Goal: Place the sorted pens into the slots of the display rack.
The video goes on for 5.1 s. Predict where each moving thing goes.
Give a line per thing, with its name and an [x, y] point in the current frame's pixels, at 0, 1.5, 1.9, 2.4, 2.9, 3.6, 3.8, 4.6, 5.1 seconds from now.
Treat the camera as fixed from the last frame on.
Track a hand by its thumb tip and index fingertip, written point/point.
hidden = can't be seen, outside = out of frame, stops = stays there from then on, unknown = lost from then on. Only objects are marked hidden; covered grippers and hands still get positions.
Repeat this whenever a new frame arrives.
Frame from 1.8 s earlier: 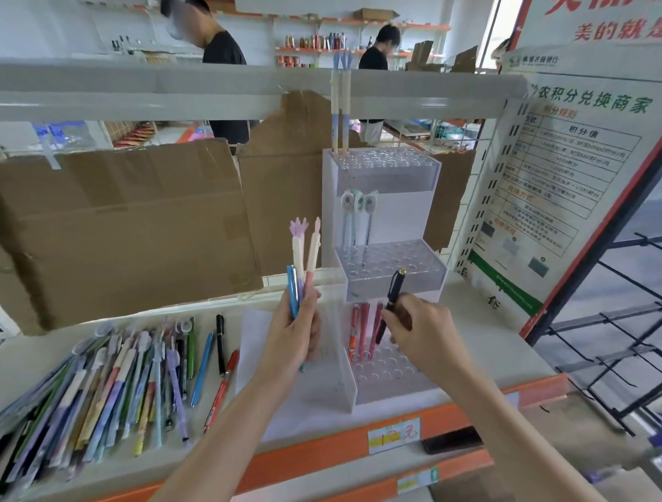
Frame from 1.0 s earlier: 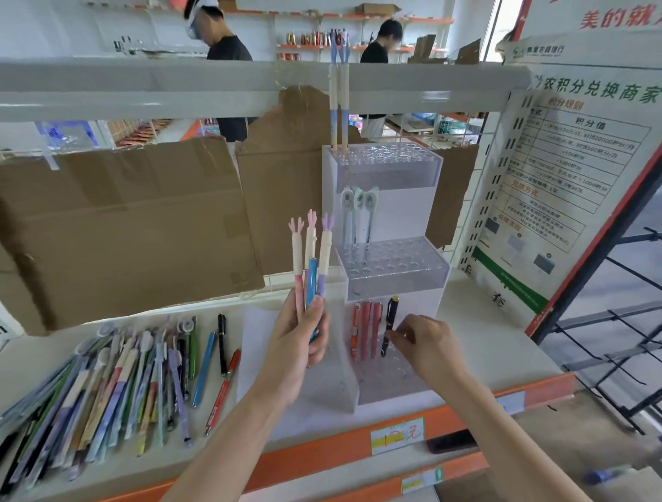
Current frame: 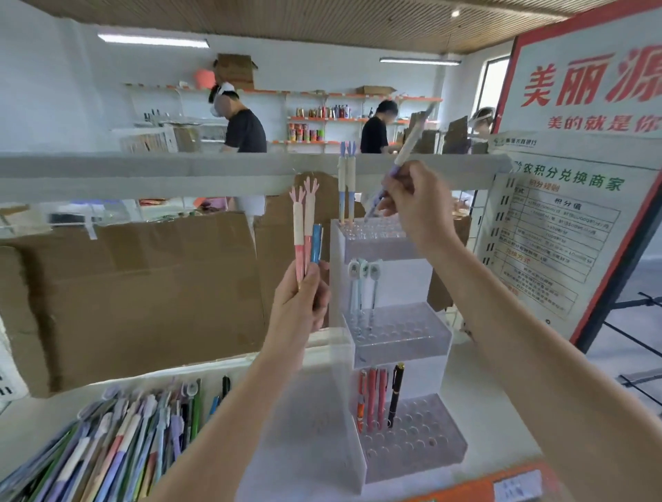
cream and purple pen: [399, 161] [365, 186] stops
cream and pink pen: [309, 223] [352, 215] [414, 158] [387, 169] [381, 187] stops
cream and pink pen: [299, 238] [337, 227] [306, 239] [311, 235] [309, 234] [313, 235] [310, 237] [330, 277] [340, 321]
blue pen: [316, 254] [357, 235] [324, 254] [329, 246] [327, 246] [332, 247] [330, 248] [386, 288] [417, 373]
left hand: [317, 265]/[332, 270] [347, 257]/[348, 268] [314, 266]/[320, 279] [320, 261]/[320, 277] [318, 261]/[317, 279] [323, 263]/[321, 282] [320, 265]/[318, 282] [332, 304]/[345, 312] [328, 342]/[346, 360]
right hand: [387, 177]/[386, 180] [338, 238]/[339, 246] [404, 161]/[404, 168] [382, 176]/[382, 181] [375, 201]/[376, 206] [377, 205]/[377, 217] [376, 209]/[378, 220] [384, 278]/[386, 289] [414, 370]/[418, 378]

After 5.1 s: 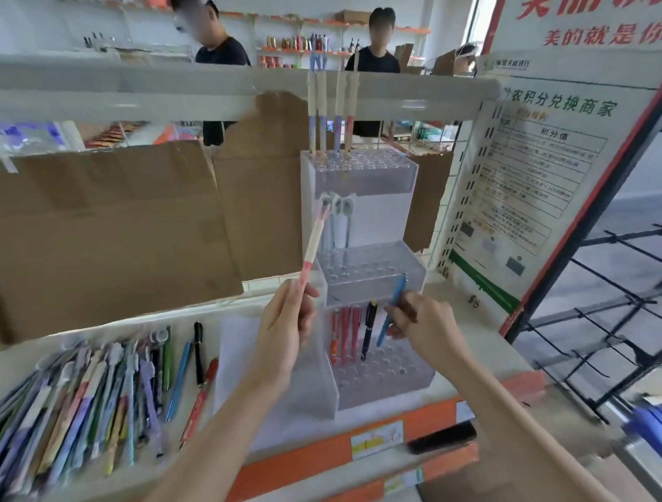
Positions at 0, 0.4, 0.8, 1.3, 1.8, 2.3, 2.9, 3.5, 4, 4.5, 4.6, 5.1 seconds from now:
cream and pink pen: [309, 258] [318, 263] [334, 255] [394, 159] [375, 102] [359, 112] stops
blue pen: [391, 309] [379, 327] stops
blue pen: [178, 381] [178, 381] [178, 381] [178, 381] [178, 381] [178, 381] [178, 381] [178, 381] [178, 381] [170, 359] [169, 355] [162, 334]
black pen with gold trim: [199, 353] [199, 353] [199, 353] [199, 353] [199, 353] [199, 353] [199, 353] [199, 353] [199, 353] [200, 336] [202, 336] [175, 299]
red pen: [199, 402] [199, 402] [199, 402] [199, 402] [199, 402] [199, 402] [199, 402] [199, 402] [199, 402] [84, 450] [88, 450] outside
green pen: [168, 362] [168, 362] [168, 362] [168, 362] [168, 362] [168, 362] [168, 362] [168, 362] [168, 362] [167, 341] [167, 337] [166, 317]
left hand: [298, 281]/[317, 298] [304, 291]/[323, 306] [318, 281]/[334, 299] [324, 271]/[324, 292] [308, 242]/[303, 252] [321, 256]/[313, 261] [307, 268]/[302, 275] [166, 387]/[144, 375] [214, 365]/[153, 364] [187, 365]/[149, 338] [182, 365]/[155, 346] [169, 343]/[159, 344]
right hand: [388, 307]/[391, 315] [373, 324]/[382, 329] [373, 290]/[375, 301] [381, 168]/[378, 180] [370, 115]/[369, 118] [354, 127]/[359, 139] [362, 137]/[370, 131] [239, 366]/[233, 357] [219, 377]/[222, 378] [232, 384]/[230, 377] [232, 383]/[231, 376] [229, 382]/[222, 378]

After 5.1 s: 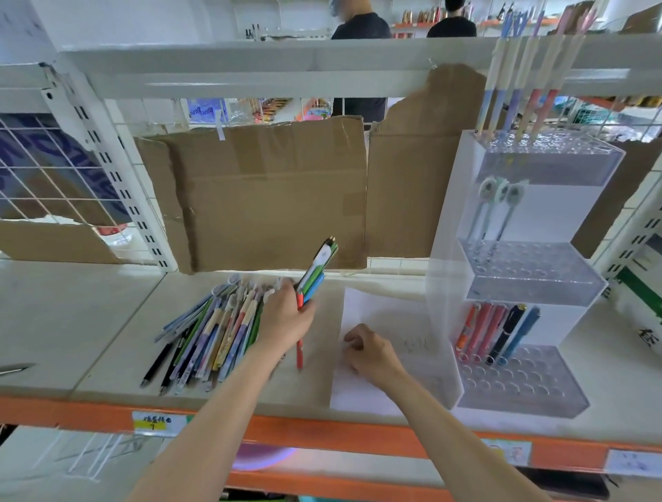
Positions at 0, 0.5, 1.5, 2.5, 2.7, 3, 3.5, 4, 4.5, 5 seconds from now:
blue pen: [312, 288] [341, 309] [330, 310] [368, 341] [420, 314] [443, 285] [447, 261] [453, 260] [463, 264] [491, 255]
black pen with gold trim: [319, 261] hidden hidden hidden hidden [437, 265] [434, 242] [439, 240] [450, 243] [466, 254]
red pen: [300, 329] [337, 332] [320, 317] [365, 329] [421, 306] hidden hidden hidden hidden [500, 240]
pale green oval-topped pen: hidden hidden hidden [386, 258] [419, 250] [487, 218] [587, 196] [529, 219] [539, 217] [539, 217]
green pen: [314, 274] [338, 303] [321, 303] [367, 311] [411, 297] [446, 272] [448, 248] [455, 245] [466, 250] [477, 247]
purple oval-topped pen: hidden hidden hidden hidden hidden [420, 257] [420, 242] [424, 241] [433, 245] [451, 247]
left hand: [306, 298]/[299, 297] [346, 307]/[339, 294] [340, 299]/[332, 296] [386, 339]/[385, 341] [420, 335]/[399, 337] [441, 311]/[418, 303] [446, 285]/[422, 288] [453, 286]/[429, 285] [463, 290]/[440, 290] [477, 282]/[463, 293]
right hand: [350, 345]/[343, 340] [327, 258]/[323, 254] [350, 335]/[333, 292] [372, 262]/[383, 248] [401, 250]/[409, 248] [474, 207]/[484, 212] [574, 181]/[578, 181] [513, 230]/[522, 250] [522, 233]/[514, 246] [476, 258]/[476, 266]

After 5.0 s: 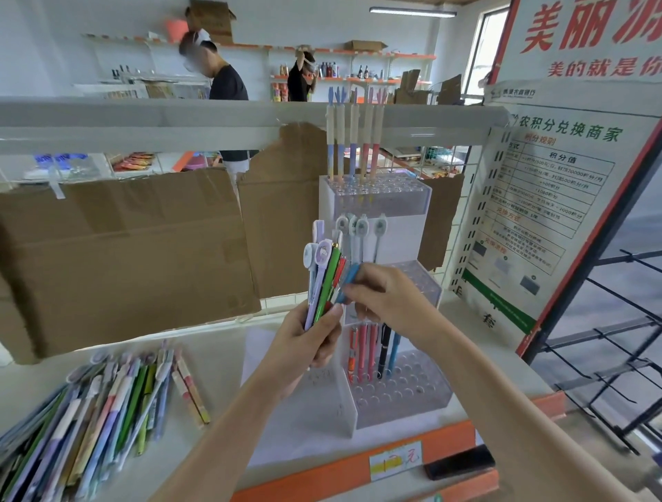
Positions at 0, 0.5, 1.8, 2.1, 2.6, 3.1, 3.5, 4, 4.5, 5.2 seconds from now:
blue pen: [346, 285] [424, 327] [414, 350] stops
black pen with gold trim: [331, 286] [345, 294] [336, 265] [325, 265] [331, 266] [373, 292] [356, 273] [335, 278] [362, 299] [382, 318]
red pen: [337, 275] [351, 306] [342, 276] [331, 278] [336, 280] [374, 306] [360, 287] [340, 292] [365, 309] [389, 327]
white oval-topped pen: hidden [371, 299] [414, 227] [396, 222] [390, 248] stops
purple oval-topped pen: hidden [346, 270] [345, 245] [339, 250] [346, 256] [400, 287] [416, 227] [399, 245] stops
navy pen: hidden hidden hidden hidden hidden hidden [368, 278] [350, 288] [406, 309] [421, 333]
green pen: [327, 283] [337, 311] [328, 291] [319, 292] [324, 294] [358, 315] [345, 299] [324, 299] [348, 318] [358, 326]
purple oval-topped pen: [318, 282] [328, 310] [321, 279] [313, 279] [317, 281] [355, 303] [339, 286] [319, 291] [345, 307] [352, 317]
left hand: [343, 310]/[336, 322] [358, 330]/[349, 360] [348, 298]/[348, 312] [341, 301]/[335, 320] [344, 304]/[339, 324] [372, 329]/[374, 336] [361, 310]/[357, 321] [341, 316]/[338, 327] [362, 329]/[364, 343] [375, 342]/[373, 359]
right hand: [341, 288]/[342, 295] [419, 319]/[424, 319] [405, 231]/[407, 233] [393, 225]/[393, 229] [382, 260]/[388, 266] [381, 305]/[385, 317] [410, 232]/[406, 240] [395, 258]/[399, 257] [402, 304]/[404, 316] [418, 328]/[426, 339]

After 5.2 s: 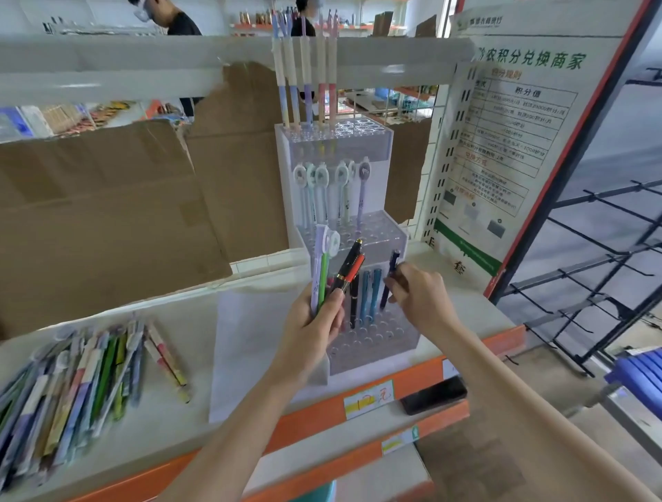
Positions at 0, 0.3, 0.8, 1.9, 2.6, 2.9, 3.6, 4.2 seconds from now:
black pen with gold trim: [346, 267] [345, 265] [360, 268] [355, 260] [340, 297] [328, 308] [327, 306] hidden
red pen: [351, 274] [351, 270] [385, 275] [396, 289] [386, 282] stops
navy pen: [389, 281] [383, 292] [371, 289] stops
pale blue oval-topped pen: [331, 254] [332, 252] [358, 258] [347, 257] [287, 293] [293, 296] [302, 289] [321, 272]
green pen: [323, 277] [322, 280] [347, 280] [335, 271] [278, 311] [283, 307] [291, 297] [306, 283]
purple oval-topped pen: [317, 269] [317, 268] [343, 269] [326, 271] [272, 311] [272, 309] [280, 300] [291, 285]
left hand: [340, 292]/[339, 308] [342, 290]/[343, 306] [356, 289]/[363, 298] [342, 286]/[351, 292] [276, 327]/[292, 328] [283, 327]/[293, 335] [289, 319]/[306, 326] [304, 304]/[310, 320]
right hand: [387, 276]/[395, 287] [387, 294]/[388, 299] [381, 273]/[383, 286] [394, 288]/[404, 296] [335, 298]/[351, 310] [323, 308]/[340, 315] [324, 316]/[329, 307] [309, 295]/[311, 307]

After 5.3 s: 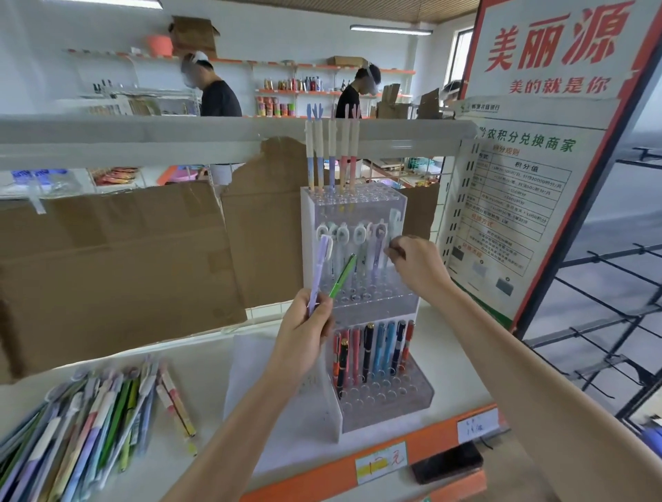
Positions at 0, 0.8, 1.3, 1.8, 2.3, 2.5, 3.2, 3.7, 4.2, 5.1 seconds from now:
green pen: [342, 276] [354, 294] [366, 348] [351, 365] stops
purple oval-topped pen: [319, 273] [330, 292] [309, 335] [311, 325] [360, 285] [389, 255] [403, 226] [399, 244] [396, 251] hidden
left hand: [328, 300]/[329, 309] [337, 314]/[340, 327] [312, 356]/[321, 377] [303, 348]/[323, 369] [359, 307]/[370, 322] [361, 294]/[358, 304] [333, 310]/[332, 306] [333, 311]/[332, 309] [321, 317]/[329, 303] [169, 395]/[107, 396]
right hand: [388, 245]/[390, 255] [345, 307]/[344, 317] [369, 346]/[372, 353] [352, 368]/[353, 362] [354, 299]/[349, 307] [387, 255]/[390, 255] [401, 229]/[399, 230] [390, 254]/[395, 257] [392, 266]/[400, 264] [174, 413]/[178, 426]

